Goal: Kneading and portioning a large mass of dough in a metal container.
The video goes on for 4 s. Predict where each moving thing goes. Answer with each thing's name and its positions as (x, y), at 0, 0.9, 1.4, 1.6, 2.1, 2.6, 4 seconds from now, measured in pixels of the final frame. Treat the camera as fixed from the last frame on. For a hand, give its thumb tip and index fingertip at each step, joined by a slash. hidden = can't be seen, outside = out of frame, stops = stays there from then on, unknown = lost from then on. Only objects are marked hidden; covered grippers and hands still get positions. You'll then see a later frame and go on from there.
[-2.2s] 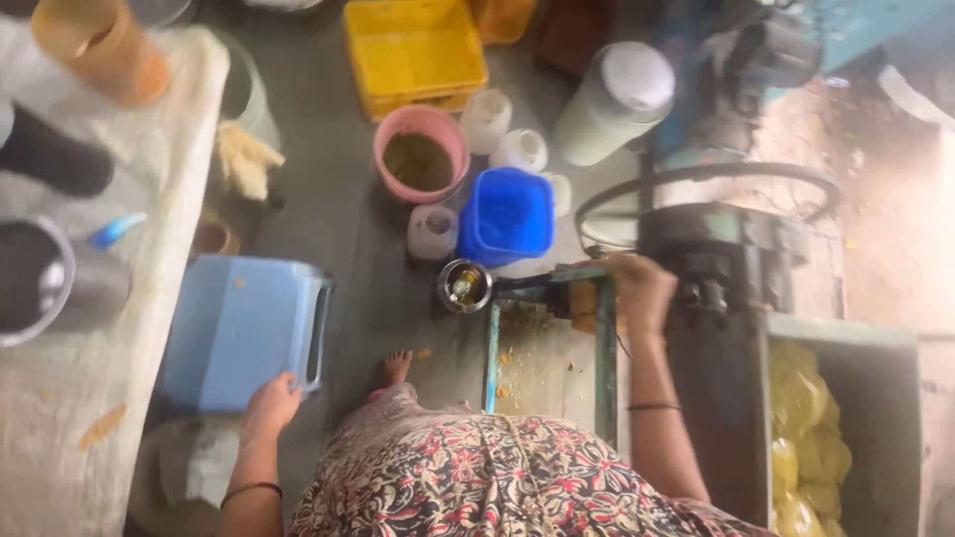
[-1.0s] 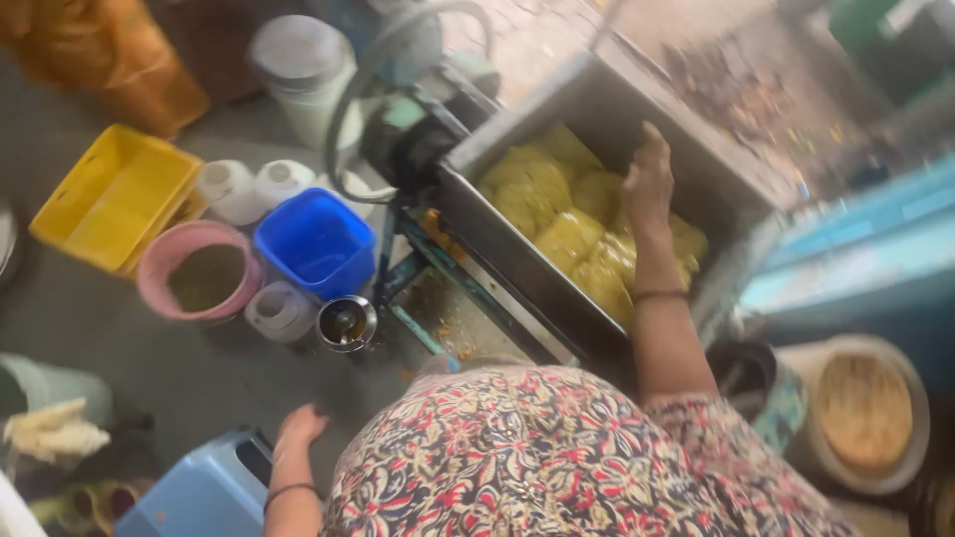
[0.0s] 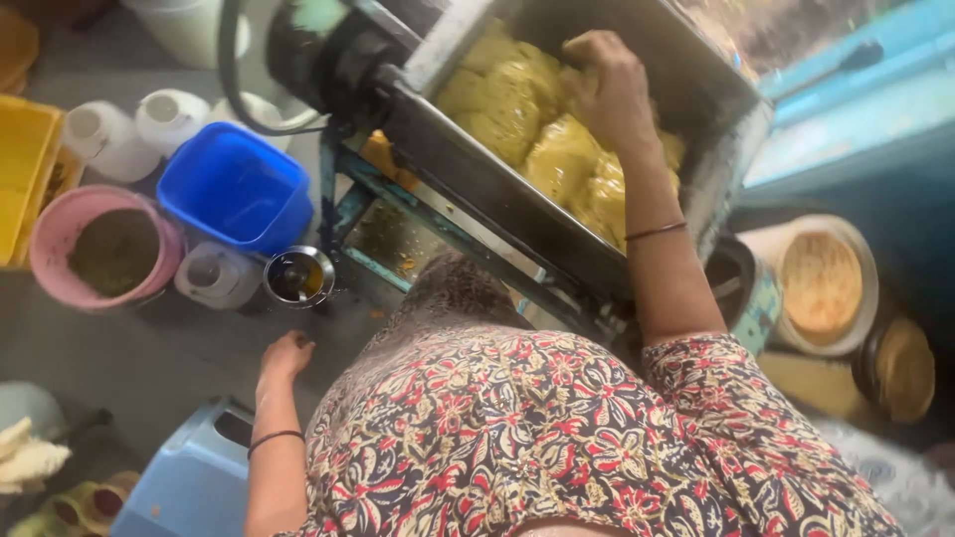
left hand: (313, 343)/(302, 334) (325, 369)/(318, 360) (317, 365)/(309, 356) (315, 365)/(307, 355) (308, 366)/(301, 356) (305, 369)/(297, 358) (312, 336)/(302, 326)
right hand: (570, 76)/(583, 70) (612, 77)/(622, 68) (635, 54)/(628, 77) (614, 75)/(618, 85) (599, 95)/(609, 122) (609, 93)/(613, 60) (406, 263)/(400, 252)

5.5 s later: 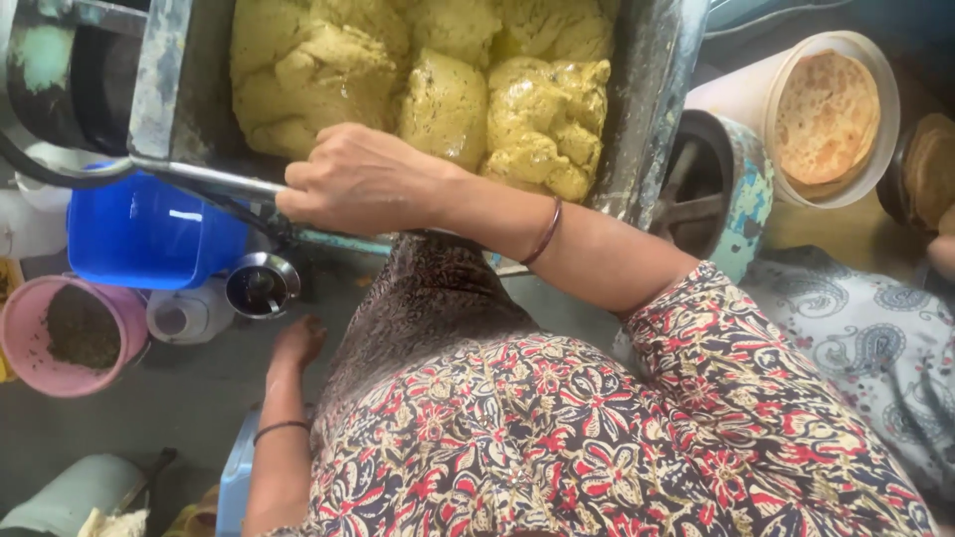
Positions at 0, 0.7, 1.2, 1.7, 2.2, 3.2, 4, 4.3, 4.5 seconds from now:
right hand: (305, 210)/(311, 199) (309, 231)/(315, 219) (327, 313)/(334, 303) stops

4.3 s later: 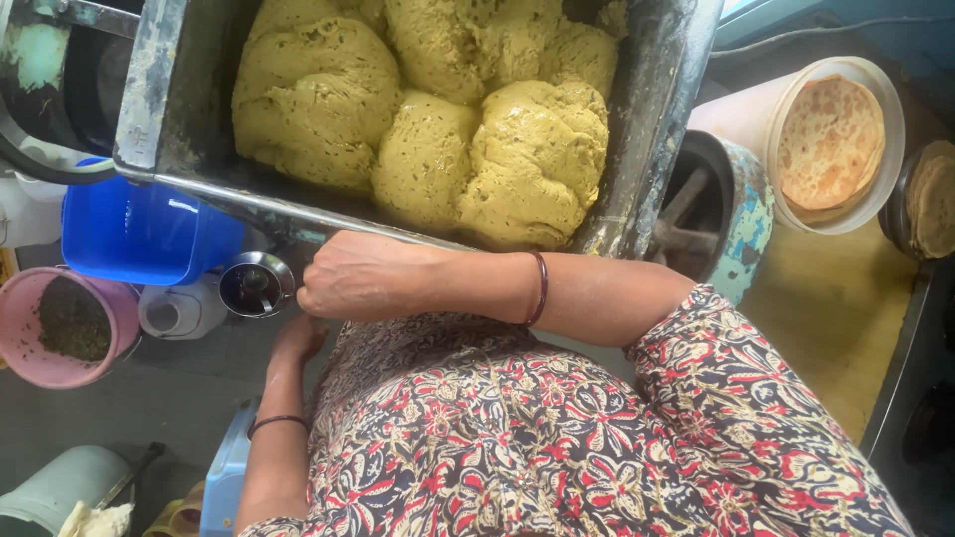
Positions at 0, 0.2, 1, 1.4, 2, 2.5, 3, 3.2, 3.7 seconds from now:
left hand: (327, 328)/(320, 314) (326, 328)/(321, 315) (328, 326)/(322, 316) (330, 326)/(320, 317) (332, 318)/(326, 300) (330, 326)/(320, 312) (322, 323)/(315, 323) (322, 324)/(313, 317) (507, 296)/(513, 215)
right hand: (331, 307)/(336, 295) (330, 305)/(336, 294) (331, 306)/(338, 294) (331, 309)/(338, 296) (307, 310)/(304, 293) (311, 308)/(309, 294) (330, 308)/(316, 294) (333, 307)/(327, 295) outside/(498, 5)

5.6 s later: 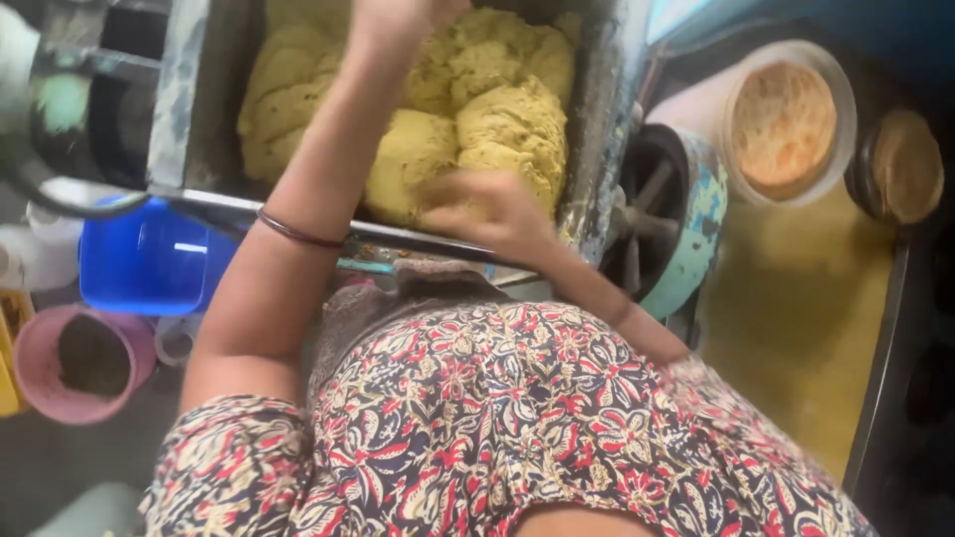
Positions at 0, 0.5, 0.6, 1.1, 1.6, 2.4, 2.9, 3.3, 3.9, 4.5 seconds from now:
large mass of yellow dough: (418, 116) (442, 85) (435, 79) (468, 59) (507, 57) (498, 83) (470, 83) (478, 96) (498, 73) (484, 92)
left hand: outside/(448, 3) (592, 166)/(593, 118) (595, 164)/(595, 117) (563, 168)/(544, 142) (531, 122)/(517, 97) (617, 224)/(634, 164) (612, 180)/(598, 149) (537, 196)/(527, 190) (538, 83)/(529, 52) (584, 44)/(584, 16)
right hand: (432, 219)/(424, 194) (629, 165)/(668, 140) (624, 161)/(665, 136) (639, 146)/(667, 131) (650, 162)/(677, 158) (665, 170)/(704, 157) (657, 159)/(702, 133) (654, 159)/(698, 134) (651, 163)/(730, 116) (655, 157)/(707, 108)

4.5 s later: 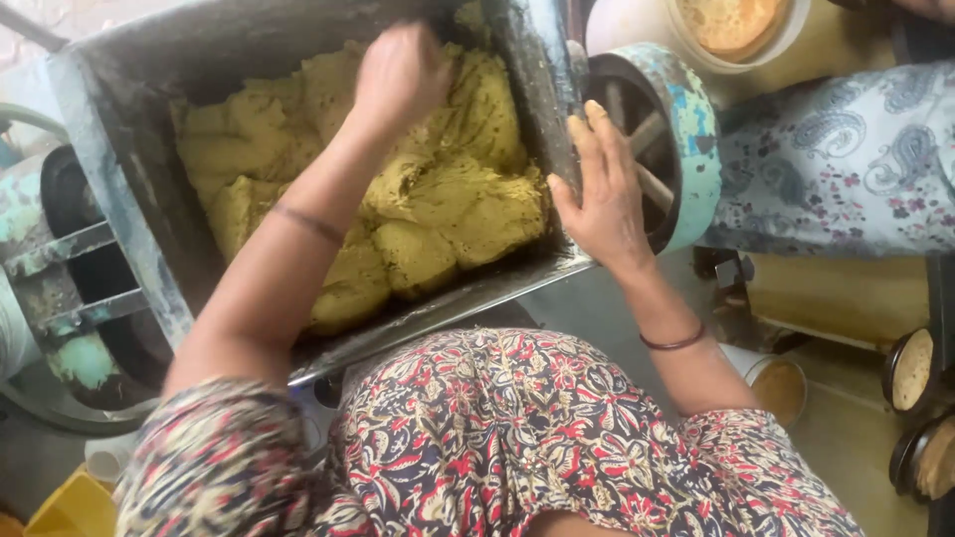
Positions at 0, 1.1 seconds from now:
left hand: (442, 80)/(428, 51) (458, 201)/(441, 159)

